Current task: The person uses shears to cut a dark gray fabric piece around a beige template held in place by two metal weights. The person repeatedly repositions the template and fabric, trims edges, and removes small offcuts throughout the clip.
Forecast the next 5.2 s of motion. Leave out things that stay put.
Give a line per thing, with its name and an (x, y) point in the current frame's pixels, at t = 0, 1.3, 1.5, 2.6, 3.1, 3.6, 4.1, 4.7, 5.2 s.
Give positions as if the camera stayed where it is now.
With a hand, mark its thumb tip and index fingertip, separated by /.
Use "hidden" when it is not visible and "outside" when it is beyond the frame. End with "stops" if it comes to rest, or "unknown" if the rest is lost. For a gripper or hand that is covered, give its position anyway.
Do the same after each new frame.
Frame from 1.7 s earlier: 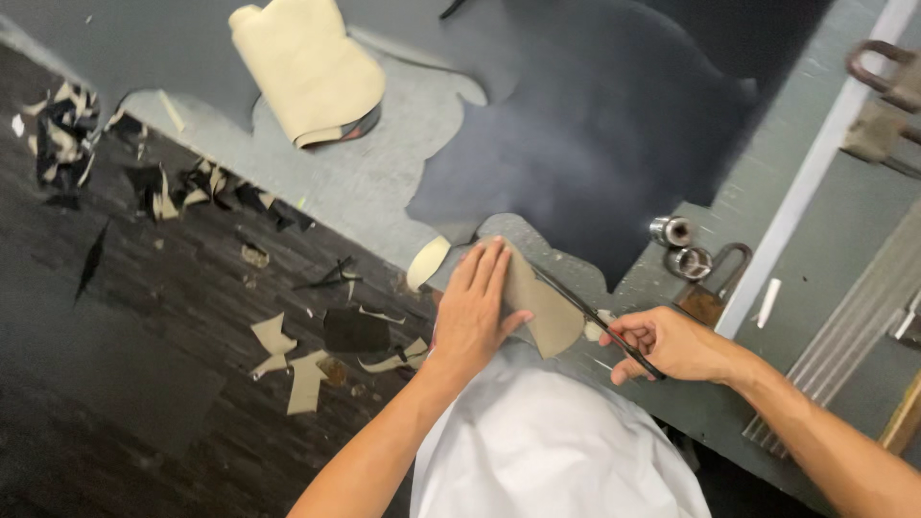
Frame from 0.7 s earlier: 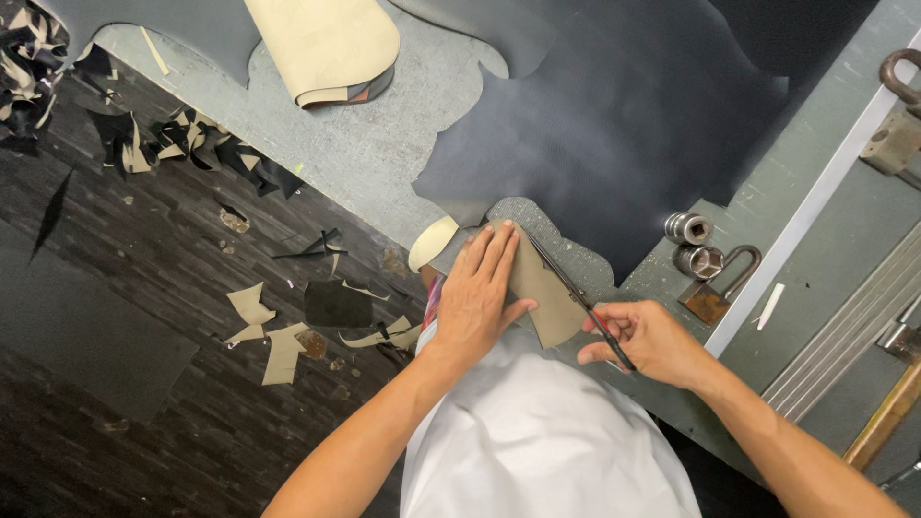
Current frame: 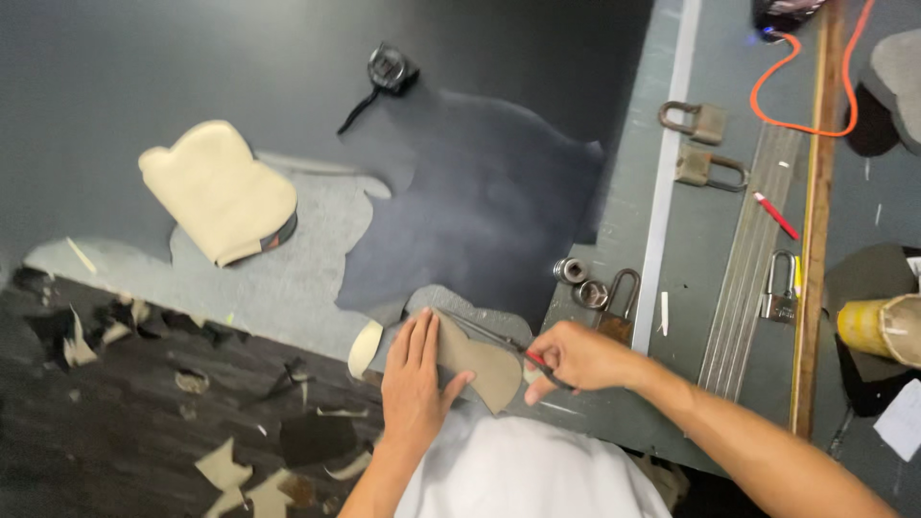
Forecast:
shears with red and black handles: (511, 347) (699, 367) stops
beige template: (472, 360) (502, 373) (459, 306) (449, 272) stops
small dark gray fabric cutout: hidden hidden hidden (443, 245) (484, 281) (224, 204) stops
stack of cut fabric pieces: (220, 194) (220, 194) (220, 194) (220, 194) (195, 224) (187, 256) (181, 255) (194, 232) (194, 232)
left hand: (471, 377)/(431, 316) (485, 361)/(496, 344) (406, 281)/(408, 269) (325, 265)/(306, 233) (222, 273)/(198, 247) (197, 291)/(206, 298) (187, 294)/(200, 284) (268, 295)/(267, 283) (392, 280)/(385, 241)
right hand: (528, 402)/(534, 377) (544, 395)/(519, 314) (485, 331)/(480, 312) (437, 254)/(438, 236) (457, 277)/(455, 263) (308, 253)/(317, 218) (389, 324)/(386, 308) (532, 329)/(526, 317) (532, 325)/(544, 299)

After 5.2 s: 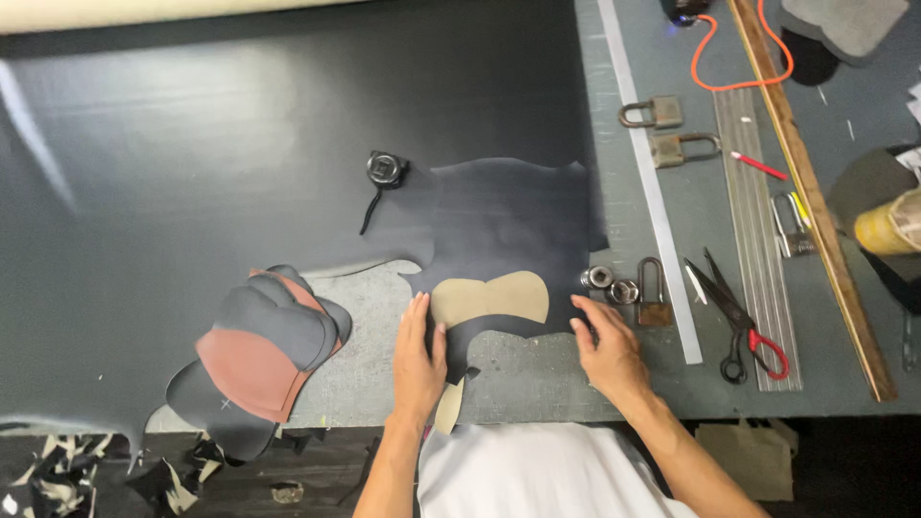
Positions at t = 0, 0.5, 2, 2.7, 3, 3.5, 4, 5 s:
beige template: (489, 299) (489, 299) (499, 320) stops
large dark gray fabric piece: (501, 252) (491, 253) (486, 268) stops
left hand: (442, 327)/(425, 296) (439, 343)/(423, 313) (453, 336)/(437, 306) stops
right hand: (576, 325)/(577, 299) (560, 347)/(555, 323) (584, 328)/(582, 325) stops

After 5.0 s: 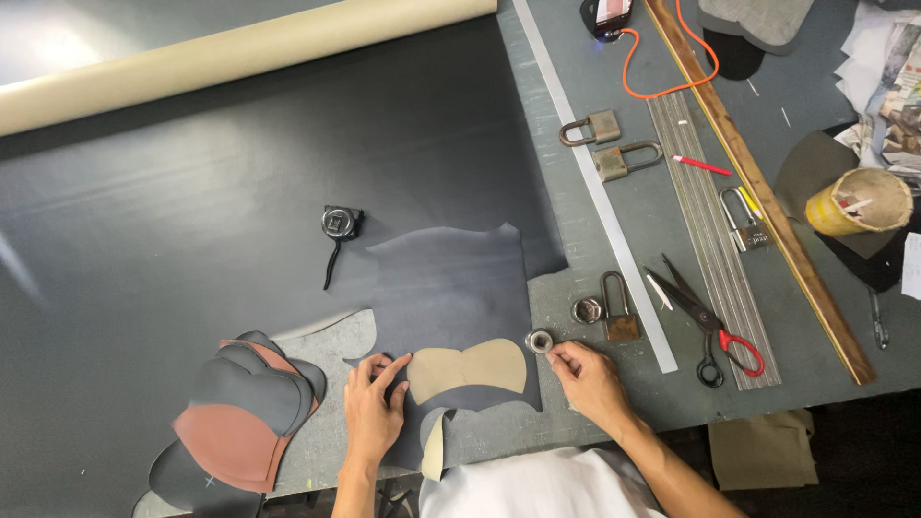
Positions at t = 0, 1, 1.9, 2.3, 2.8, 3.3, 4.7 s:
metal socket weight with square hole: (538, 341) (538, 341) (538, 341) (538, 341) (544, 343) (607, 354) (545, 367)
metal socket weight with hexagonal hole: (586, 309) (586, 309) (586, 309) (586, 309) (586, 309) (586, 309) (517, 355)
left hand: (408, 387)/(408, 358) (408, 386)/(407, 357) (420, 397)/(408, 362) (427, 403)/(414, 364) (429, 402)/(420, 367) (429, 397)/(421, 362) (425, 396)/(419, 368)
right hand: (551, 359)/(550, 357) (552, 360)/(552, 356) (555, 363)/(556, 358) (562, 348)/(567, 339) (537, 358)/(534, 326) (586, 325)/(591, 328) (516, 374)/(516, 339)

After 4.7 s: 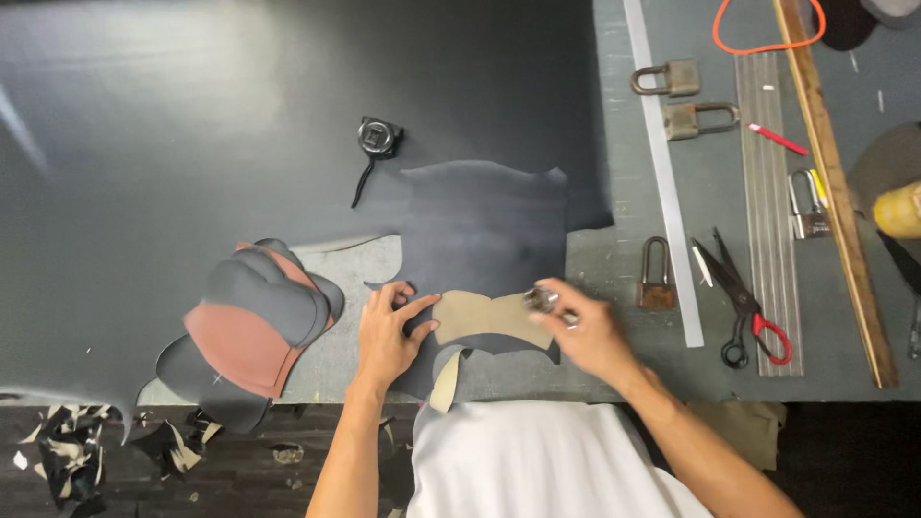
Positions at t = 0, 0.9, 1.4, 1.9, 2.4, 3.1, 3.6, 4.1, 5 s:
shears with red and black handles: (744, 299) (744, 299) (744, 299) (744, 299) (743, 293) (741, 292) (745, 288) (754, 288) (666, 313)
metal socket weight with square hole: (567, 317) (548, 306) (536, 299) stops
metal socket weight with hexagonal hole: (541, 301) (460, 305) stops
left hand: (438, 328)/(436, 299) (448, 347)/(433, 321) (471, 382)/(470, 358) (538, 314)/(511, 280) (539, 316)/(538, 283) (537, 322)/(537, 278) (539, 316)/(536, 285) (538, 313)/(540, 278) (539, 312)/(541, 277)
right hand: (535, 319)/(541, 285) (510, 308)/(496, 278) (605, 296)/(604, 265) (700, 317)/(708, 288) (712, 331)/(726, 297) (720, 336)/(745, 298) (736, 336)/(762, 302) (745, 342)/(773, 296) (656, 384)/(676, 333)

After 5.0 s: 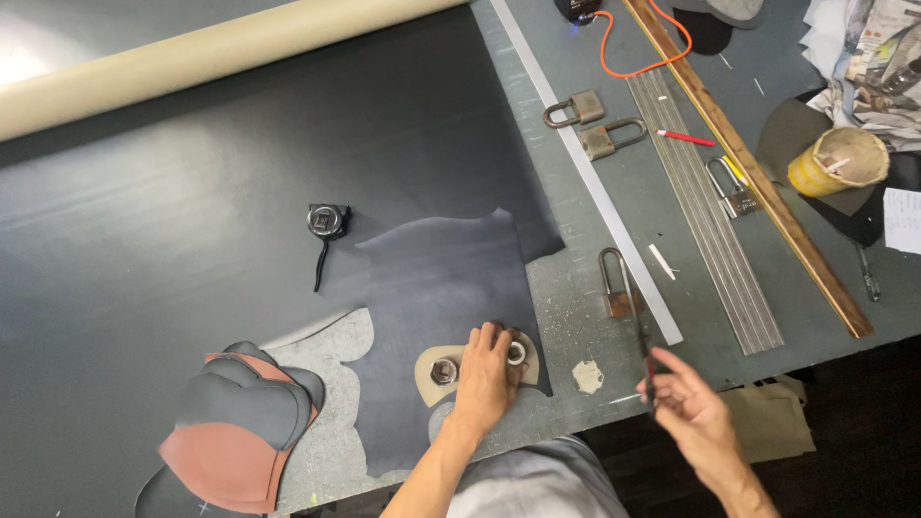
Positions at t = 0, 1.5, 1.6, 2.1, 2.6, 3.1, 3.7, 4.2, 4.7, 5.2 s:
shears with red and black handles: (642, 338) (560, 453) (549, 447) (532, 444) (525, 449) (525, 443) (525, 441) (522, 438) (520, 442) (532, 451)
beige template: (473, 367) (471, 374) (471, 371) (472, 378) (472, 387) stops
left hand: (522, 367)/(515, 332) (517, 372)/(519, 341) (518, 371)/(520, 341) (514, 377)/(522, 348) (515, 386)/(522, 356) stops
right hand: (654, 410)/(657, 354) outside/(553, 508) outside/(539, 503) (507, 509)/(514, 503) (500, 515)/(510, 512) (496, 513)/(508, 511) (498, 512)/(510, 512) (497, 513)/(507, 511) (495, 515)/(507, 512) outside

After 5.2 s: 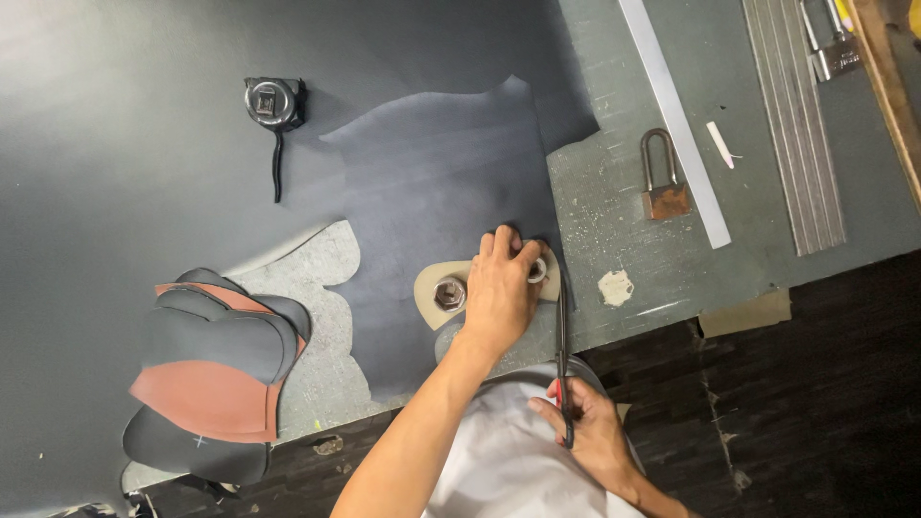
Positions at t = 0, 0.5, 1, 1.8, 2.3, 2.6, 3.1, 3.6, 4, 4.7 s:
shears with red and black handles: (563, 353) (579, 339) (583, 335) (591, 330) (604, 314) (612, 298) (634, 269) (633, 256) (633, 252) (629, 302)
large dark gray fabric piece: (445, 211) (448, 215) (451, 218) (455, 219) (455, 218) (455, 223) (456, 227) (458, 226) (460, 226) (444, 220)
left hand: (537, 282)/(544, 250) (538, 284)/(547, 251) (539, 286)/(548, 252) (543, 290)/(552, 255) (547, 288)/(529, 245) (547, 291)/(528, 255) (552, 291)/(535, 262) (552, 294)/(531, 265) (554, 293)/(533, 264) (535, 300)/(523, 285)
right hand: (533, 407)/(548, 401) (562, 404)/(575, 396) (574, 397)/(584, 386) (585, 394)/(592, 380) (612, 376)/(624, 360) (631, 361)/(640, 339) (665, 325)/(674, 299) (677, 307)/(681, 277) (692, 304)/(684, 282) (697, 355)/(682, 333)

